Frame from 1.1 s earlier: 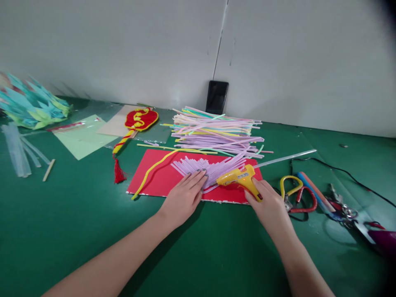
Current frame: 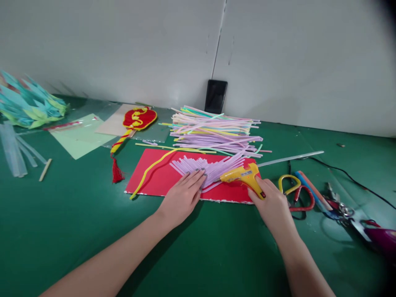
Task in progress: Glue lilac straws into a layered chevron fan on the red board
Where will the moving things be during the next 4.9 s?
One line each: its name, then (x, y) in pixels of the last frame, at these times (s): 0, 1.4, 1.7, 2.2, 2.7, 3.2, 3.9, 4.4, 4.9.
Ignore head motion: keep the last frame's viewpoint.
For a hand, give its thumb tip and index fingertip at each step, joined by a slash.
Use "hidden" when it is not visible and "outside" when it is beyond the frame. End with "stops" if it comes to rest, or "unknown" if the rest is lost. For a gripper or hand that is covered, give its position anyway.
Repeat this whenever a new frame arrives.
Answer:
yellow hot glue gun: (246, 175) (254, 173) (256, 173) (274, 167) (282, 157) (286, 158) stops
lilac straw: (215, 186) (215, 186) (215, 186) (215, 186) (215, 186) (218, 181) (221, 179) stops
right hand: (250, 187)/(251, 178) (257, 186)/(258, 176) (259, 186)/(259, 176) (266, 177)/(277, 173) (274, 158)/(286, 157) (232, 180)/(224, 179) (230, 177)/(226, 177) (232, 175)/(229, 176) (233, 174)/(227, 174)

